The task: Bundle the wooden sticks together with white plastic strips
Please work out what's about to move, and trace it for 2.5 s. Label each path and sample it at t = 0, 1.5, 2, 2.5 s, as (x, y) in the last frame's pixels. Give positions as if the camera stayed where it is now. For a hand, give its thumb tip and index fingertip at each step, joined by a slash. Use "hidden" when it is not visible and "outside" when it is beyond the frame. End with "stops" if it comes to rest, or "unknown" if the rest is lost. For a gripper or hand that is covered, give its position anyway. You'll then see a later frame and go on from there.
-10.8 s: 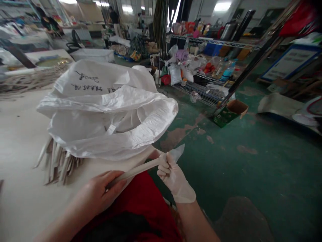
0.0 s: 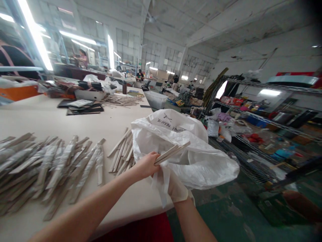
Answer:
bundle of wooden sticks: (158, 160) (140, 162) (93, 198) (122, 201)
white plastic strip: hidden (161, 180) (162, 181) (155, 189)
left hand: (158, 168)/(162, 165) (150, 157)/(148, 159) (105, 198)/(98, 213) (133, 198)/(128, 204)

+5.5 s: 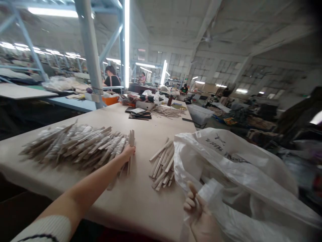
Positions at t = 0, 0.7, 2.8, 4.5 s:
bundle of wooden sticks: hidden (169, 193) (184, 186) (154, 201)
white plastic strip: (204, 196) (204, 197) (176, 222) (205, 189)
left hand: (141, 144)/(141, 144) (179, 203)/(174, 201) (178, 204)/(176, 203) (167, 208)/(161, 206)
right hand: (194, 191)/(191, 184) (196, 187)/(189, 185) (187, 211)/(182, 206) (205, 189)/(201, 196)

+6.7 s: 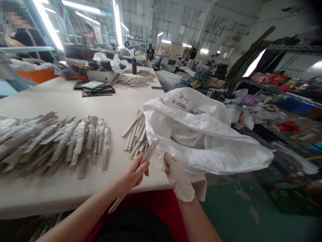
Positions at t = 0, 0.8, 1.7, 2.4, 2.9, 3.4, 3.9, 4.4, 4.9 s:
bundle of wooden sticks: (138, 169) (142, 168) (73, 140) (89, 133) stops
bundle of wooden sticks: hidden hidden hidden (129, 175) (139, 175) (139, 174) (141, 176) (140, 173) (137, 176)
left hand: (149, 162)/(147, 169) (141, 173)/(138, 174) (83, 146)/(80, 154) (144, 167)/(144, 176) (148, 175)/(149, 184) (145, 174)/(147, 182) (147, 175)/(149, 184) (136, 180)/(135, 189) (128, 183)/(127, 195)
right hand: (164, 154)/(164, 161) (159, 154)/(161, 165) (163, 152)/(154, 154) (164, 150)/(163, 160) (165, 151)/(167, 162) (164, 151)/(161, 157) (163, 151)/(158, 158) (159, 154)/(154, 159) (161, 151)/(159, 161)

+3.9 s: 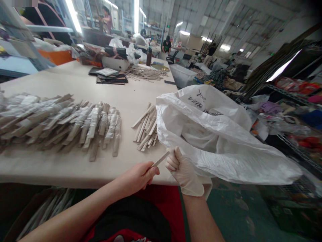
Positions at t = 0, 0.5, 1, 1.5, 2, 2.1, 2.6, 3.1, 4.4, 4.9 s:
bundle of wooden sticks: (150, 168) (148, 166) (145, 168) (146, 167) (145, 169) (146, 172) (146, 172) (148, 170) (151, 162) (115, 140)
white plastic strip: hidden hidden (171, 161) (163, 166) (174, 150) (179, 149) (176, 151) (176, 148) hidden hidden
left hand: (158, 168)/(158, 177) (146, 172)/(144, 180) (138, 173)/(136, 184) (137, 174)/(135, 183) (142, 178)/(137, 186) (142, 178)/(137, 189) (142, 179)/(137, 189) (144, 177)/(140, 187) (160, 166)/(156, 171) (147, 120)/(146, 118)
right hand: (177, 147)/(170, 154) (171, 150)/(165, 155) (174, 148)/(170, 157) (168, 152)/(169, 160) (167, 153)/(162, 156) (178, 147)/(176, 152) (174, 149)/(173, 156) (167, 154)/(165, 159) (162, 159)/(156, 149) (177, 157)/(172, 163)

